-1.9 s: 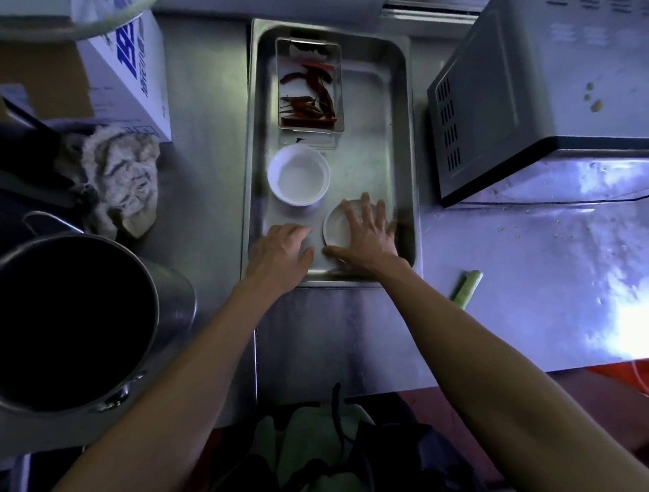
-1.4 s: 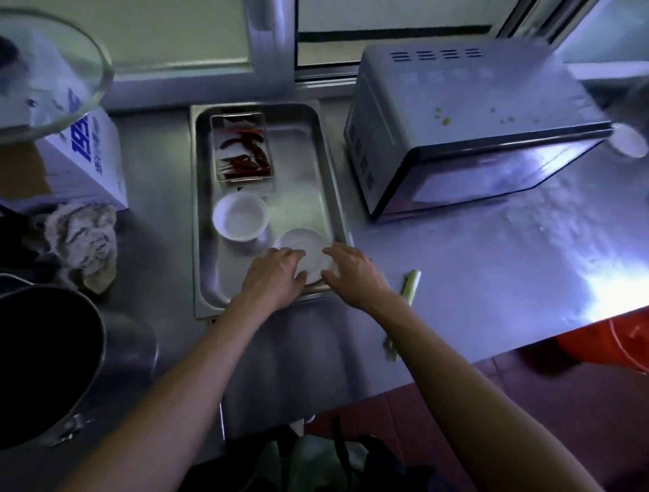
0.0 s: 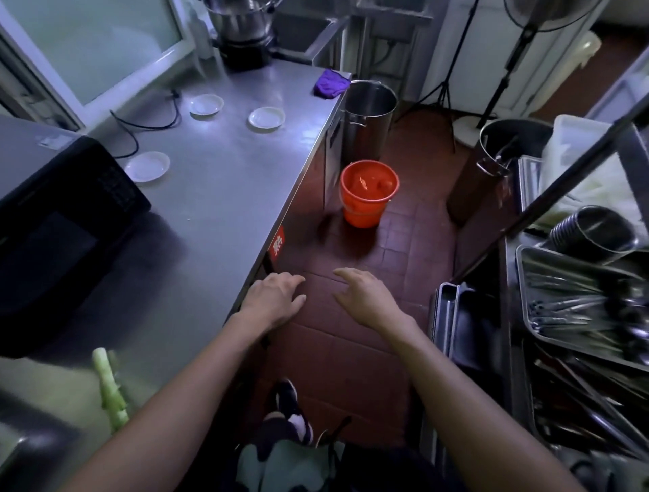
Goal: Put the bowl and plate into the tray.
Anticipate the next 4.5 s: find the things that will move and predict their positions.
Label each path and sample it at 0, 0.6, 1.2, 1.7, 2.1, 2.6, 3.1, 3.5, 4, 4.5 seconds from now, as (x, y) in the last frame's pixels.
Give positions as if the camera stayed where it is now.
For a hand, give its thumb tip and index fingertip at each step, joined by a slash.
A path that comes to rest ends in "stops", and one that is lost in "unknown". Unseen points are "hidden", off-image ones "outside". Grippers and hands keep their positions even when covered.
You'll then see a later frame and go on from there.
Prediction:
small white plate: (267, 119) (267, 119) (267, 119) (267, 119) (267, 119) (267, 119) (267, 119) (258, 108) (237, 94) (233, 93)
left hand: (305, 293)/(302, 275) (283, 216)/(282, 207) (316, 166)/(313, 161) (311, 138)/(305, 136) (280, 132)/(274, 132) (251, 123)/(245, 124) (243, 123)/(236, 126) (236, 110)/(229, 113) (220, 100)/(205, 94) (227, 104)/(203, 95)
right hand: (335, 293)/(335, 272) (304, 221)/(303, 206) (344, 167)/(344, 155) (340, 135)/(336, 126) (310, 126)/(303, 119) (273, 119)/(260, 103) (270, 128)/(247, 112) (263, 116)/(242, 104) (240, 102)/(224, 87) (233, 100)/(221, 87)

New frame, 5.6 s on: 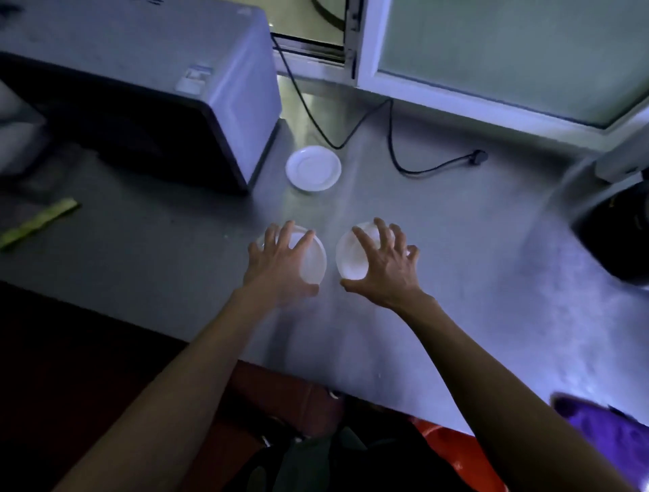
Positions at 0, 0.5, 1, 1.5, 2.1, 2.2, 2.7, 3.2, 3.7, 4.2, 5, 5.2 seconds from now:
small white plate: (366, 254) (179, 318) (16, 354) outside outside outside outside outside outside outside (3, 138) (3, 138)
small white plate: (295, 258) (86, 356) outside outside outside outside outside outside outside outside outside outside
left hand: (319, 288)/(310, 229) (125, 387)/(87, 321) outside outside outside outside outside outside outside outside outside outside
right hand: (342, 285)/(358, 227) (163, 366)/(159, 291) (18, 405)/outside outside outside outside outside outside outside outside outside/(9, 113) outside/(8, 107)

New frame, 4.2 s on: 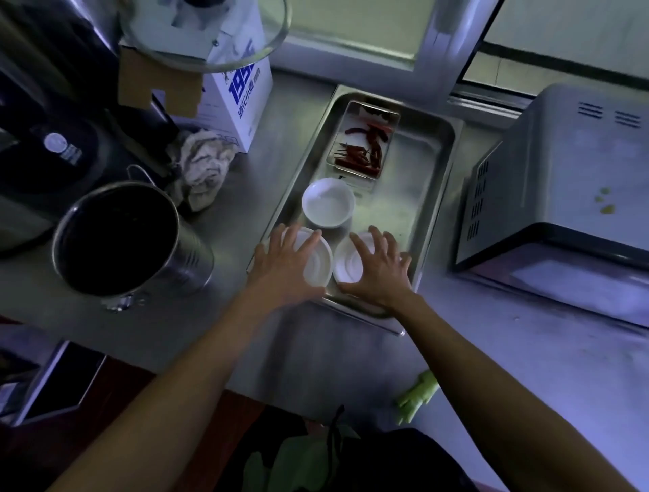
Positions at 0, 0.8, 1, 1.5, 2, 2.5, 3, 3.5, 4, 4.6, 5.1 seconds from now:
small white plate: (299, 260) (315, 255) (332, 261) (370, 264) (366, 265) stops
left hand: (325, 290)/(316, 229) (333, 285)/(336, 230) (347, 293)/(356, 237) (381, 297)/(398, 247) (378, 295)/(391, 251) (391, 287)/(400, 253) (474, 370)/(487, 335) outside outside outside outside
right hand: (337, 287)/(355, 234) (353, 270)/(368, 234) (377, 270)/(394, 237) (421, 303)/(438, 276) (414, 312)/(432, 288) (416, 331)/(442, 307) (501, 417)/(534, 396) outside outside outside outside

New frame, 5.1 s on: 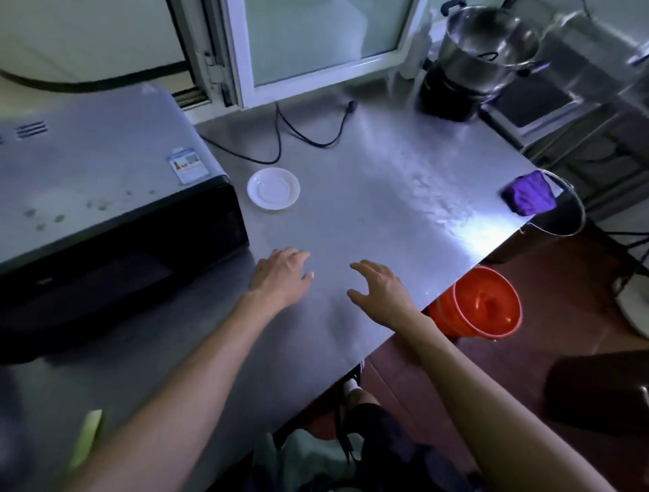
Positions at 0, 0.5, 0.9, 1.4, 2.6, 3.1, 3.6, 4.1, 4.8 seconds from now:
small white plate: (274, 189) (274, 189) (274, 189) (272, 188) (283, 285) (186, 444) (145, 476) (135, 426) (99, 414)
green vegetable stalk: (85, 441) (85, 441) (85, 441) (85, 441) (85, 441) (85, 441) (85, 441) (71, 465) (5, 465)
left hand: (310, 272)/(305, 253) (294, 234)/(281, 221) (291, 225)/(277, 217) (283, 219)/(270, 213) (256, 319)/(236, 308) outside outside (81, 486)/(65, 457) (7, 487)/outside
right hand: (350, 289)/(353, 262) (324, 233)/(318, 210) (300, 209)/(289, 181) (271, 213)/(256, 183) (287, 323)/(258, 276) outside/(147, 442) outside/(103, 476) (137, 481)/(103, 416) (92, 474)/(68, 400)

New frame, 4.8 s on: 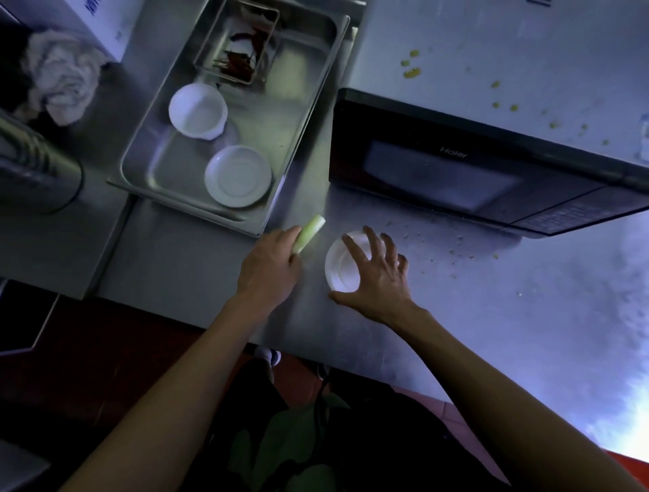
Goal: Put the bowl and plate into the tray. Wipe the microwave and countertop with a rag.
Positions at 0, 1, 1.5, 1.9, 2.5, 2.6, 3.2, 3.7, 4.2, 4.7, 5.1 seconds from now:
small white plate: (356, 264) (230, 167) (235, 174) (237, 177) (237, 177) (237, 177) (237, 177) (237, 177) (237, 177) hidden hidden
green vegetable stalk: (299, 241) (166, 143) (189, 143) (215, 150) (246, 164) (247, 164) (229, 177) (229, 177) (229, 177) hidden hidden
left hand: (295, 256)/(297, 232) (151, 153)/(160, 125) (176, 152)/(186, 128) (203, 159)/(214, 142) (237, 170)/(254, 154) (237, 171)/(253, 157) (273, 201)/(283, 183) (311, 284)/(321, 262) (375, 395)/(392, 365) (558, 491)/(567, 464) outside
right hand: (330, 297)/(349, 236) (202, 190)/(226, 137) (203, 192)/(231, 145) (230, 175)/(246, 136) (266, 195)/(284, 163) (269, 197)/(288, 167) (303, 224)/(313, 193) (353, 292)/(361, 270) (425, 434)/(439, 406) outside outside

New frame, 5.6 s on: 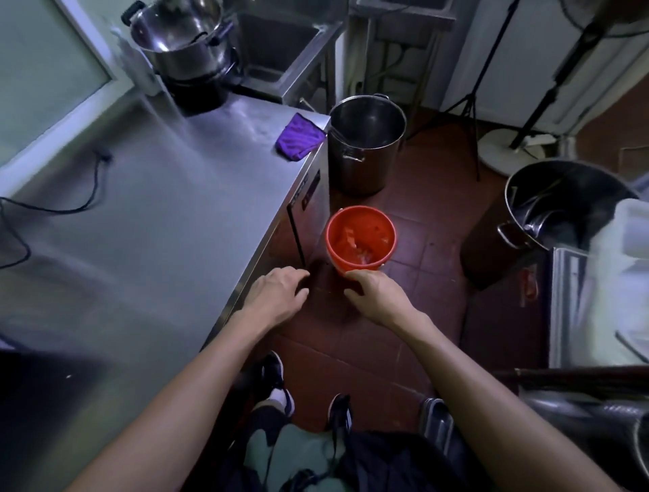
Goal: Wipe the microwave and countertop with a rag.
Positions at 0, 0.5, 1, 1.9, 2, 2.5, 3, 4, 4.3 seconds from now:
purple rag: (300, 138) (300, 138) (300, 138) (300, 138) (300, 138) (295, 143) (264, 172) (102, 384) (39, 425)
left hand: (306, 287)/(307, 269) (308, 241)/(310, 230) (274, 184)/(276, 178) (293, 142)/(283, 129) (296, 144)/(284, 130) (292, 152)/(283, 140) (251, 179)/(250, 165) (90, 413)/(57, 403) (25, 456)/outside
right hand: (348, 293)/(347, 276) (348, 254)/(348, 245) (310, 191)/(311, 186) (315, 139)/(305, 125) (313, 141)/(301, 125) (310, 143)/(294, 129) (277, 173)/(267, 164) (134, 362)/(93, 361) (71, 396)/(24, 400)

